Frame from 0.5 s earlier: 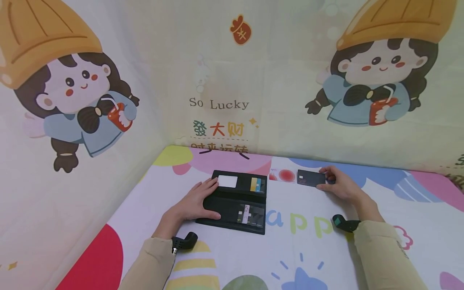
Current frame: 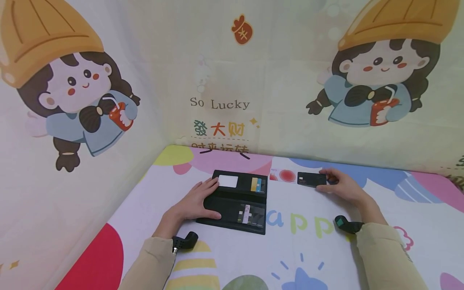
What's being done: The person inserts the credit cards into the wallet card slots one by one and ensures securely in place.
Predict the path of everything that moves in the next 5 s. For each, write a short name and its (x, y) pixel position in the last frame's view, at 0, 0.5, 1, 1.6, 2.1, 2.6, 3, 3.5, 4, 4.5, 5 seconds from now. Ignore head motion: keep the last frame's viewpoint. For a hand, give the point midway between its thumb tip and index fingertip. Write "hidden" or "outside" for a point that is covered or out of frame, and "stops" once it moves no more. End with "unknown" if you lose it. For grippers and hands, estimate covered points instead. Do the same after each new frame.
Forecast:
black credit card: (312, 180) (311, 179) (313, 178) (311, 177) (303, 174) (291, 174) (285, 173) (276, 174) (267, 177) (263, 180) (261, 182)
right hand: (320, 181) (320, 181) (321, 179) (320, 179) (312, 176) (300, 176) (293, 176) (284, 177) (276, 180) (271, 182) (269, 186)

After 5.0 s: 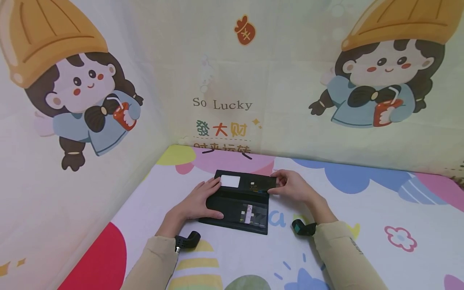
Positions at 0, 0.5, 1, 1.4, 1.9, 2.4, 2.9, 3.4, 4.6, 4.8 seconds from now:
black credit card: (263, 183) (261, 183) (261, 183) (260, 183) (258, 183) (255, 182) (252, 183) stops
right hand: (271, 186) (267, 187) (273, 187) (272, 187) (269, 187) (264, 187) (259, 186) (257, 187) stops

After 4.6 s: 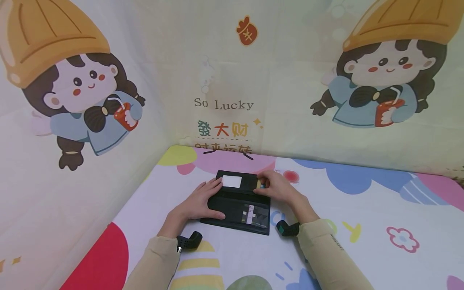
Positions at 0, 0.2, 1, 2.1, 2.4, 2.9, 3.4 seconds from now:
right hand: (255, 187) (256, 186) (277, 179) (298, 176) stops

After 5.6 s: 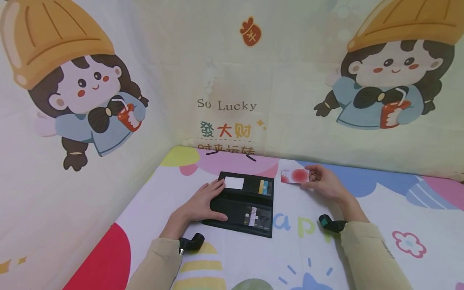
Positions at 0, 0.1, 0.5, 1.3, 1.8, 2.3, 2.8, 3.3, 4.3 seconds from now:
red and white credit card: (295, 176) (295, 176) (292, 173) (285, 175) (280, 176) (275, 179) (269, 180) (264, 182) (263, 185)
right hand: (305, 178) (305, 178) (303, 175) (295, 177) (290, 179) (285, 181) (278, 182) (273, 184) (271, 187)

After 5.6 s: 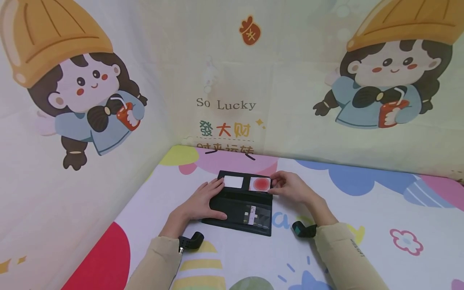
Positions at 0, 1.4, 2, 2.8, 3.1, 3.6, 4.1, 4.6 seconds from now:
right hand: (270, 187) (258, 187) (255, 187) (254, 188) (254, 187) (261, 182) (276, 182) (303, 189)

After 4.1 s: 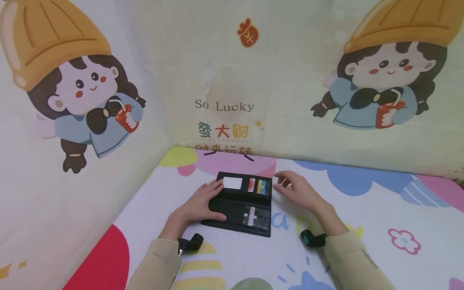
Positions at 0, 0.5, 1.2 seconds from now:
right hand: (275, 183) (302, 189) (328, 206)

